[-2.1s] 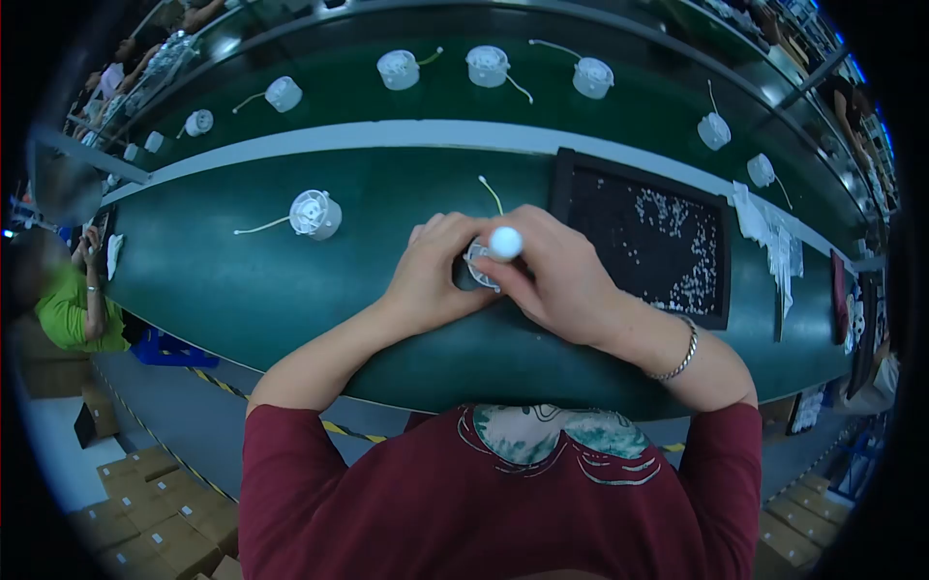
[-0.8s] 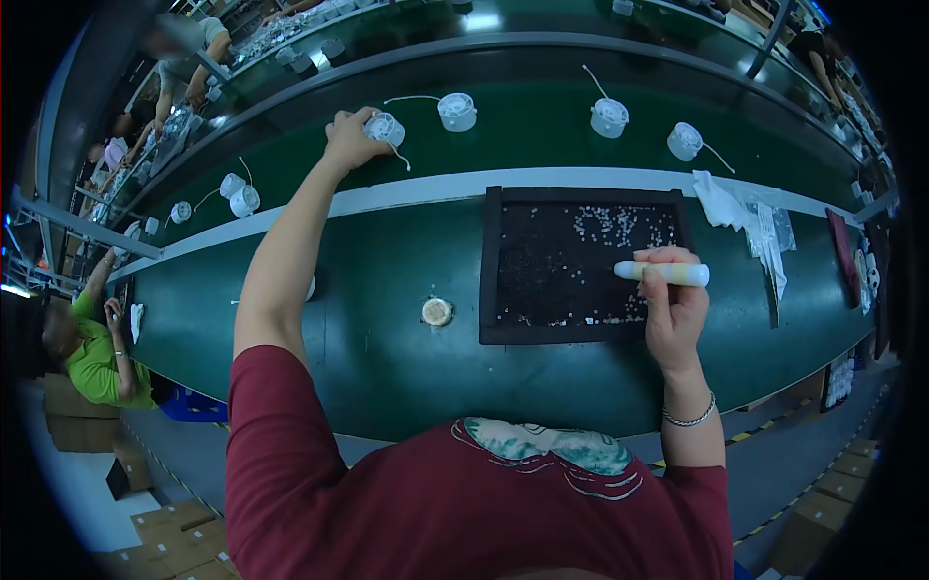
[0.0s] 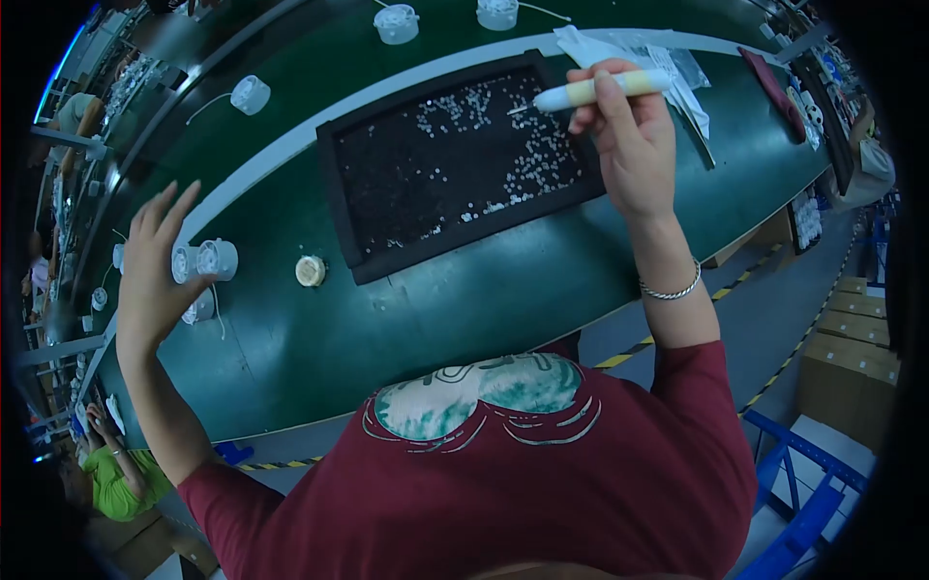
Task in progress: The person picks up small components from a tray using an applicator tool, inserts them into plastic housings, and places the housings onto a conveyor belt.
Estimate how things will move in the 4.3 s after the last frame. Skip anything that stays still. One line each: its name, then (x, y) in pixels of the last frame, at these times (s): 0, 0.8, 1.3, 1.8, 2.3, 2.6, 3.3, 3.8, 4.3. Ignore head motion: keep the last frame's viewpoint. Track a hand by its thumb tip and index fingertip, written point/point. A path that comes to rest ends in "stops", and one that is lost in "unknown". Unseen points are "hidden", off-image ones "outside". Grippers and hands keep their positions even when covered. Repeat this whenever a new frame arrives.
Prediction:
white and yellow applicator pen: (599, 90) (627, 113) (630, 115) (641, 109) (611, 119) (590, 127) (511, 88) (560, 113) (543, 124)
white round plastic housing with wire: (396, 23) (396, 23) (396, 23) (396, 23) (293, 72) (266, 90) (252, 209) (280, 227) (282, 221)
left hand: (194, 281)/(196, 183) (434, 206)/(425, 158) (481, 240)/(487, 193) (466, 157)/(462, 147) (312, 81)/(303, 45) (274, 97)/(268, 71) (269, 219)/(260, 166) (292, 246)/(277, 187) (297, 238)/(279, 185)
right hand: (609, 78)/(591, 66) (657, 97)/(625, 84) (660, 100)/(627, 88) (667, 95)/(640, 81) (618, 101)/(605, 95) (571, 136)/(569, 149) (466, 51)/(483, 81) (579, 57)/(544, 83) (564, 72)/(532, 100)

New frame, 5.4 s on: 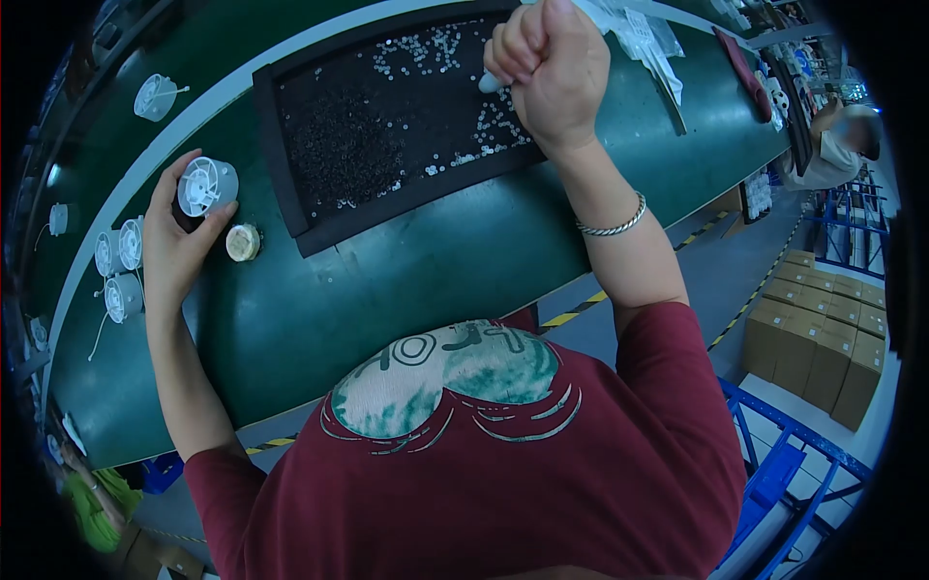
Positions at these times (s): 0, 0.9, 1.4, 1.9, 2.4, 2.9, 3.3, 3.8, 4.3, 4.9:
white and yellow applicator pen: (520, 62) (172, 227) (160, 202) (140, 153) (580, 62) (565, 67) (567, 65) (538, 71) (543, 63) (181, 206)
white round plastic housing with wire: (133, 244) (133, 244) (133, 244) (133, 244) (133, 244) (210, 162) (224, 146) (208, 161) (196, 195) (233, 236)
white round plastic housing with wire: (208, 187) (309, 182) (325, 178) (257, 124) (108, 153) stops
left hand: (230, 208)/(202, 156) (252, 268)/(221, 204) (254, 265)/(224, 210) (188, 185)/(170, 140) (158, 204)/(132, 130) (217, 183)/(206, 126) (232, 168)/(222, 111) (217, 183)/(206, 125) (207, 229)/(188, 161) (255, 263)/(225, 202)
right hand: (558, 9)/(520, 37) (143, 155)/(168, 205) (113, 229)/(152, 253) (133, 18)/(197, 127) (658, 14)/(616, 55) (620, 16)/(589, 63) (607, 13)/(587, 61) (589, 15)/(564, 67) outside/(568, 43) (155, 128)/(203, 182)

